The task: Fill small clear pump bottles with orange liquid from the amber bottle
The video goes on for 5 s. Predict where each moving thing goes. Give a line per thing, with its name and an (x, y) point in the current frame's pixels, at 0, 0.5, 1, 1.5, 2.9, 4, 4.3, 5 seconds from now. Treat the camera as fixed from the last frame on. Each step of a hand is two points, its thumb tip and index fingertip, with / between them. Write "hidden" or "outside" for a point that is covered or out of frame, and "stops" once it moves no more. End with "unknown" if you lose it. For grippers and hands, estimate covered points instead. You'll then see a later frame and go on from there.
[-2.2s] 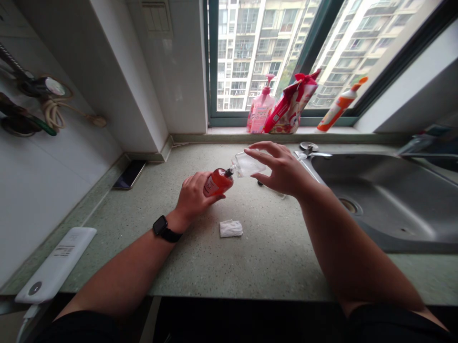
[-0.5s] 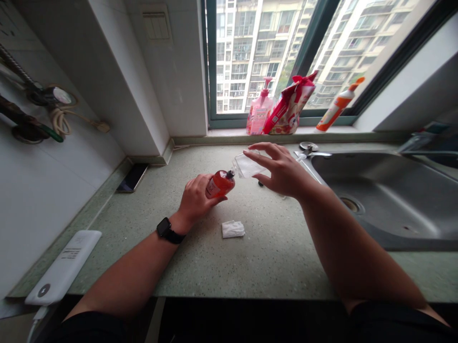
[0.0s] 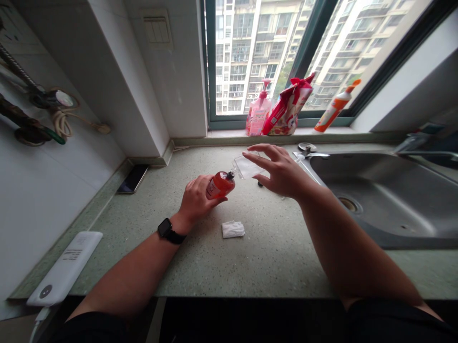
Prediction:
right hand: (255, 173)/(240, 154) (256, 173)/(240, 154) (256, 173)/(239, 154) (256, 173)/(240, 155) (256, 171)/(236, 155) (251, 170)/(228, 155) (250, 170)/(227, 154) (249, 170)/(225, 156)

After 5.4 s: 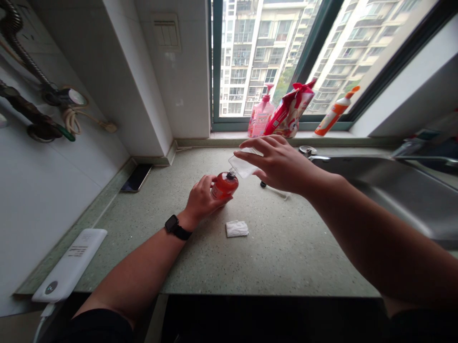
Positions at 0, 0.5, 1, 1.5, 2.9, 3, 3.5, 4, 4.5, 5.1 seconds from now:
small clear bottle: (245, 163) (243, 162) (241, 161) (239, 162) (226, 161) (226, 161) (224, 161) stops
right hand: (253, 169)/(231, 156) (252, 166)/(228, 156) (250, 164)/(228, 156) (249, 164)/(225, 156) (234, 160)/(214, 157) (233, 160)/(213, 157) (229, 161)/(211, 158) stops

